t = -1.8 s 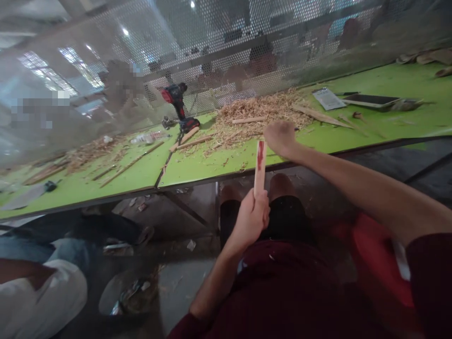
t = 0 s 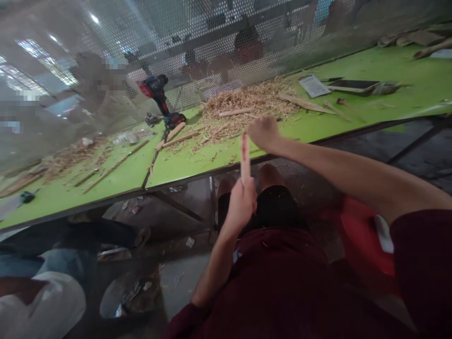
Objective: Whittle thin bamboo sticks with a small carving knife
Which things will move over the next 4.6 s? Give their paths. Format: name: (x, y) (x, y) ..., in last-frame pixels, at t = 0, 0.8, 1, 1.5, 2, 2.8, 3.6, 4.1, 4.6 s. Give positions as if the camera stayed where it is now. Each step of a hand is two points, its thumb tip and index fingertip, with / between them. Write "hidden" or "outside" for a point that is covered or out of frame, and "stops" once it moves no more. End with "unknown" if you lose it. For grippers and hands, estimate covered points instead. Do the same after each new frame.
flat bamboo stick with red mark: (246, 162) (225, 174) (221, 185) (222, 191) (224, 191) (229, 180) (221, 167) (221, 164) (225, 170)
small carving knife with yellow neck: (248, 133) (304, 170) (304, 189) (296, 191) (301, 161) (311, 93) (231, 180) (231, 170) (236, 164)
left hand: (255, 170)/(249, 186) (230, 185)/(233, 198) (230, 194)/(229, 205) (234, 202)/(232, 211) (236, 202)/(233, 212) (236, 192)/(235, 204) (225, 183)/(232, 196) (226, 183)/(230, 197) (231, 186)/(233, 199)
right hand: (253, 129)/(252, 134) (286, 170)/(301, 179) (298, 188)/(304, 195) (285, 195)/(285, 195) unknown

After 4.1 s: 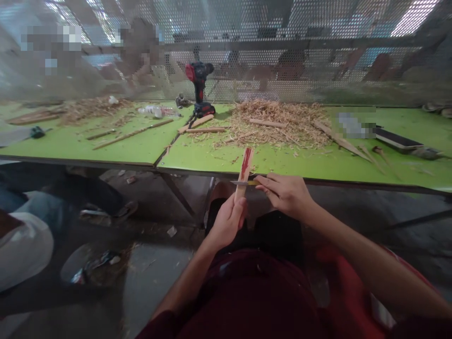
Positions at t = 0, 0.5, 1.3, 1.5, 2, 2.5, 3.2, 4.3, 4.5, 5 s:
flat bamboo stick with red mark: (244, 174) (246, 181) (245, 180) (244, 180) (240, 188) (245, 181) (245, 175) stops
small carving knife with yellow neck: (251, 183) (258, 179) (254, 180) (254, 179) (293, 158) (253, 193) stops
left hand: (245, 196)/(241, 210) (248, 200)/(244, 214) (245, 197)/(238, 212) (245, 195)/(238, 209) (241, 204)/(239, 219) (253, 203)/(252, 204) (257, 193)/(250, 200) (259, 193)/(253, 199) (261, 197)/(253, 202) (259, 193)/(251, 203)
right hand: (258, 186)/(250, 180) (266, 179)/(260, 174) (261, 180)/(255, 177) (257, 182)/(254, 180) (284, 156)/(273, 156) (260, 198)/(252, 189) (264, 197)/(257, 188) (263, 196)/(259, 190) stops

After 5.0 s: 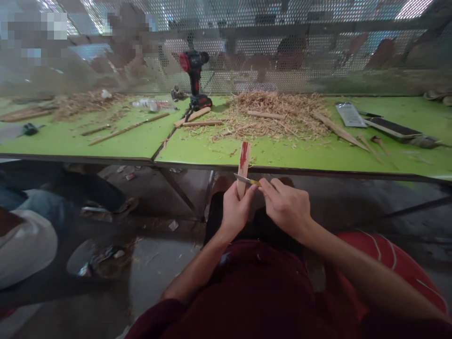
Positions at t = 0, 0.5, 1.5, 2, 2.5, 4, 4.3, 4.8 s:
flat bamboo stick with red mark: (243, 169) (251, 172) (251, 174) (250, 174) (246, 175) (253, 186) stops
small carving knife with yellow neck: (254, 183) (259, 188) (256, 183) (256, 183) (274, 182) (258, 197) stops
left hand: (258, 184)/(250, 194) (263, 189)/(255, 197) (257, 185)/(253, 197) (258, 184)/(253, 195) (254, 186)/(249, 196) (258, 199)/(257, 202) (259, 201)/(254, 206) (260, 199)/(253, 206)
right hand: (263, 187)/(260, 182) (269, 192)/(263, 184) (262, 188)/(260, 181) (264, 189)/(261, 182) (278, 188)/(272, 185) (266, 202)/(260, 198) (265, 204)/(261, 197) (267, 203)/(264, 195)

